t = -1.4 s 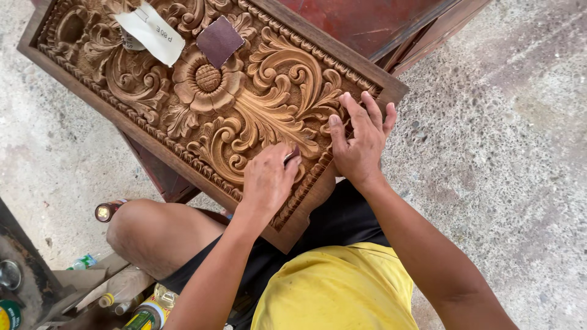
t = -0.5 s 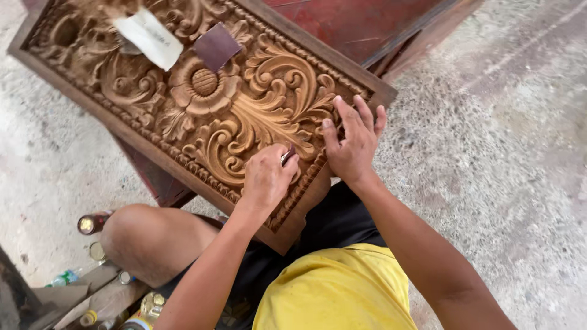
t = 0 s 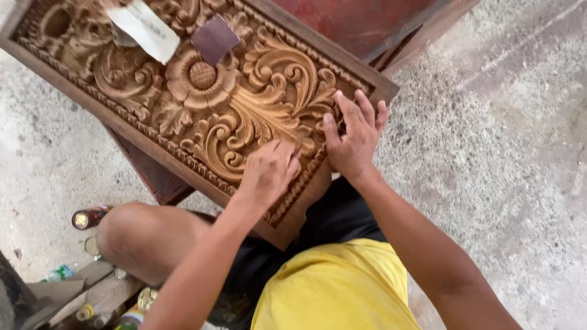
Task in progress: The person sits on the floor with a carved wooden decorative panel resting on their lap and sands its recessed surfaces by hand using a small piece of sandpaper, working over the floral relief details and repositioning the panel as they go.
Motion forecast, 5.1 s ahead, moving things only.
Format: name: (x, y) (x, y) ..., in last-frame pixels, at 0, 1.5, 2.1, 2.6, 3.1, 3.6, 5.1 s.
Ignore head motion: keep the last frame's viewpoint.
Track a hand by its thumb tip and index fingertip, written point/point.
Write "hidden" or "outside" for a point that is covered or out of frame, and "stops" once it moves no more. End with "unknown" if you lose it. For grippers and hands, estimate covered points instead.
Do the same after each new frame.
small folded sandpaper: (295, 150) (290, 158) (274, 154) (212, 201) (200, 181) (206, 171) (223, 165)
left hand: (297, 159)/(291, 156) (288, 162)/(280, 159) (284, 158)/(272, 153) (219, 194)/(205, 190) (213, 179)/(208, 175) (217, 168)/(210, 162) (230, 165)/(223, 165)
right hand: (330, 115)/(340, 94) (328, 120)/(337, 99) (333, 121)/(341, 99) (346, 94)/(355, 84) (279, 127)/(292, 92) (278, 125)/(293, 84) (276, 128)/(291, 85)

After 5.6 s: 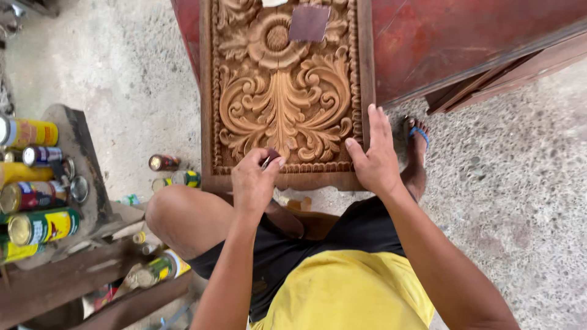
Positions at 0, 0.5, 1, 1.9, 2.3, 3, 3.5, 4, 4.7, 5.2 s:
small folded sandpaper: (270, 158) (283, 153) (283, 149) (279, 152) (279, 148) (275, 147) (260, 150) (287, 175) (267, 138) (261, 142)
left hand: (281, 160)/(274, 155) (289, 151)/(281, 152) (290, 145)/(282, 145) (287, 146)/(280, 148) (287, 148)/(277, 148) (284, 149)/(274, 152) (272, 154)/(268, 148) (292, 228)/(269, 189) (259, 174)/(214, 163) (259, 172)/(213, 162)
right hand: (350, 140)/(375, 104) (350, 141)/(373, 104) (350, 139)/(373, 103) (346, 139)/(369, 103) (346, 137)/(369, 101) (344, 139)/(367, 103) (340, 137)/(362, 102) (292, 175)/(291, 169) (261, 145)/(273, 136) (260, 146)/(274, 137)

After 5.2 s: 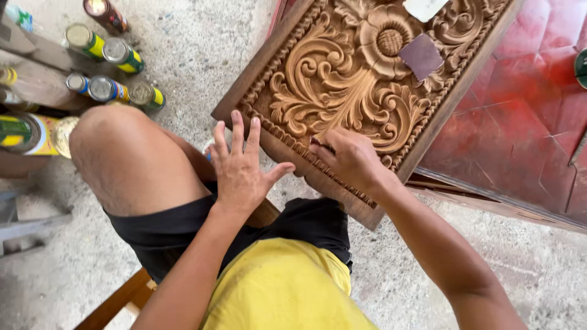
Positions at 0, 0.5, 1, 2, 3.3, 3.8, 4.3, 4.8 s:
small folded sandpaper: (320, 144) (330, 137) (336, 138) (322, 147) (332, 144) (318, 146) (307, 139) (335, 156)
left hand: (295, 166)/(255, 120) (294, 166)/(254, 120) (293, 166)/(253, 118) (290, 168)/(251, 119) (289, 166)/(250, 118) (286, 166)/(246, 118) (282, 168)/(244, 119) (272, 168)/(247, 128)
right hand: (318, 147)/(334, 148) (321, 146)/(335, 149) (322, 145)/(331, 154) (321, 152)/(327, 142) (313, 153)/(324, 147) (310, 145)/(320, 143) (304, 142)/(319, 142) (321, 161)/(328, 153)

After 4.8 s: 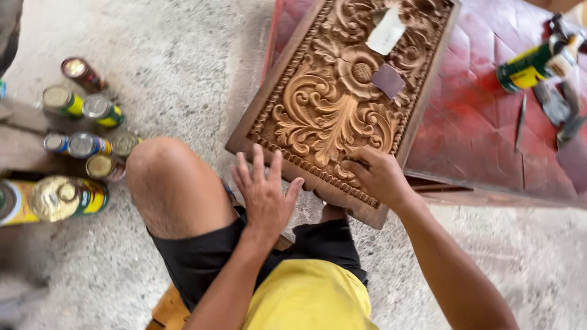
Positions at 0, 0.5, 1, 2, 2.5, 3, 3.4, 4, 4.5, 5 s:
carved wooden panel: (356, 84) (356, 84) (356, 84) (377, 78) (373, 82) (373, 82) (373, 93) (379, 101) stops
small folded sandpaper: (353, 161) (337, 229) (296, 129) (281, 114) (323, 234) (262, 132) (263, 178) (338, 164) (406, 155) (408, 160)
left hand: (305, 179)/(280, 149) (323, 228)/(322, 224) (305, 133)/(305, 131) (281, 124)/(275, 112) (318, 243)/(319, 234) (265, 138)/(262, 131) (266, 174)/(263, 175) (343, 171)/(340, 174) (405, 158)/(401, 154) (408, 162)/(405, 156)
right hand: (343, 167)/(346, 161) (343, 236)/(341, 234) (384, 172)/(410, 152) (407, 140)/(428, 128) (338, 234)/(333, 238) (413, 182)/(428, 176) (426, 197)/(435, 191) (481, 151)/(505, 157) (468, 157)/(483, 161) (465, 157)/(478, 162)

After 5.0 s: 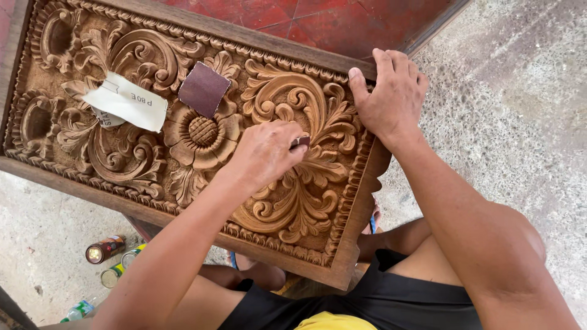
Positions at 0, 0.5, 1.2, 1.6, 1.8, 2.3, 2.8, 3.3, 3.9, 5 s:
small folded sandpaper: (300, 143) (295, 145) (300, 142) (292, 144) (292, 142) (293, 143) (301, 136) (286, 135) (295, 133) (302, 133)
left hand: (301, 147)/(294, 141) (303, 147)/(295, 145) (303, 145)/(297, 146) (299, 145)/(294, 138) (307, 146)/(298, 148) (299, 150)/(298, 149) (303, 142)/(295, 150) (289, 148)/(286, 146) (300, 145)/(296, 150) (305, 144)/(295, 141)

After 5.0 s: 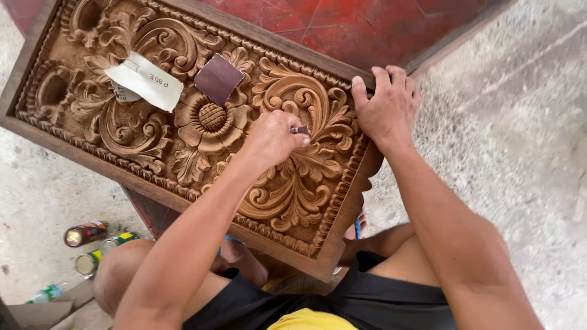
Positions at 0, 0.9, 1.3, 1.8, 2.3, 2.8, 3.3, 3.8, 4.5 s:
carved wooden panel: (210, 121) (190, 128) (181, 113) (188, 129) (202, 140) (194, 134) stops
small folded sandpaper: (300, 130) hidden hidden (113, 216) (138, 255) (94, 249) (211, 204) (207, 208) (217, 199)
right hand: (356, 78)/(376, 65) (359, 137)/(377, 117) (334, 182)/(355, 166) (318, 215)/(335, 200) (267, 134)/(278, 93) (262, 130)/(270, 96) (263, 133)/(274, 102) (263, 132)/(273, 100) (260, 132)/(270, 99)

